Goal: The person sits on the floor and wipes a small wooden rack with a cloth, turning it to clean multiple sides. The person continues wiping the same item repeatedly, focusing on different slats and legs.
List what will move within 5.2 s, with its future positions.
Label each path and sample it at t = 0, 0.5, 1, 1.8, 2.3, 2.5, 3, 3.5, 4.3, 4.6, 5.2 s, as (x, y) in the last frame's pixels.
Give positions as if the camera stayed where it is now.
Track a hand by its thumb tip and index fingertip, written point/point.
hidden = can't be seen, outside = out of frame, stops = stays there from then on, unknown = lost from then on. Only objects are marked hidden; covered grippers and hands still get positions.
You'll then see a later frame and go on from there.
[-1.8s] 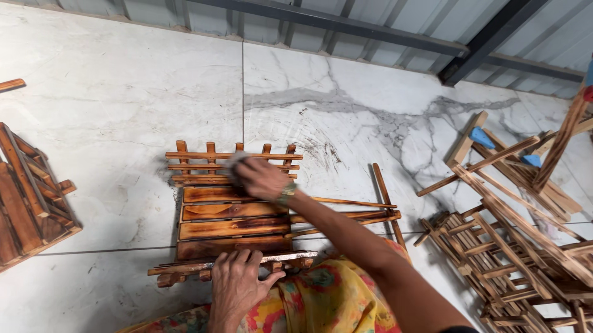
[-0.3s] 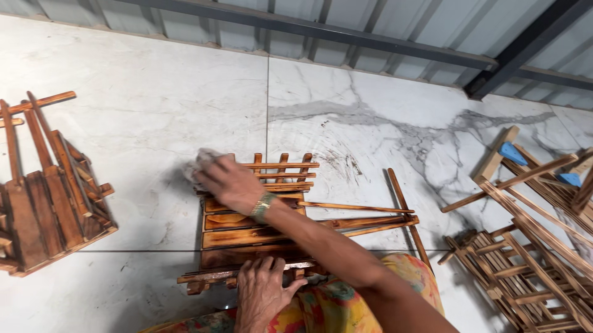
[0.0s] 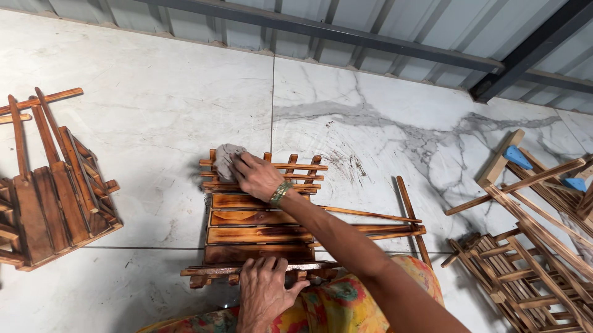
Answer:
grey wiping cloth: (227, 160) (267, 137) (257, 167) (287, 193) (253, 238) (253, 239) (290, 273) (241, 229) (256, 241) (243, 238) (296, 228)
left hand: (307, 284)/(282, 266) (313, 285)/(288, 267) (310, 285)/(285, 268) (273, 251)/(260, 227) (240, 243)/(243, 241) (243, 245)/(248, 241) (277, 256)/(261, 249) (235, 274)/(188, 246) (248, 267)/(204, 240) (250, 267)/(202, 239) (255, 261)/(205, 239)
right hand: (244, 170)/(234, 162) (288, 144)/(277, 133) (272, 179)/(264, 167) (306, 197)/(299, 183) (301, 213)/(296, 207) (281, 267)/(278, 236) (288, 280)/(269, 257) (240, 231)/(230, 225) (273, 243)/(280, 246) (246, 241)/(253, 231) (298, 230)/(288, 219)

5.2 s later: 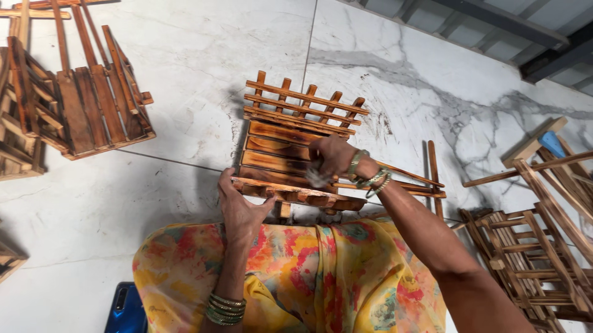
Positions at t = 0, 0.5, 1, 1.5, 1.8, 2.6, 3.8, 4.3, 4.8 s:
grey wiping cloth: (317, 175) (315, 186) (314, 192) (255, 168) (298, 178) (303, 181) (328, 185) (304, 170) (376, 182)
left hand: (275, 196)/(231, 167) (274, 198)/(232, 170) (272, 198)/(231, 170) (276, 197)/(233, 169) (279, 196)/(233, 170) (280, 199)/(235, 172) (278, 202)/(233, 175) (276, 204)/(232, 176) (253, 193)/(218, 176)
right hand: (318, 177)/(310, 165) (319, 190)/(314, 181) (325, 189)/(320, 176) (261, 169)/(251, 161) (305, 179)/(291, 183) (316, 184)/(298, 184) (336, 176)/(332, 180) (311, 169)/(305, 171) (376, 184)/(377, 171)

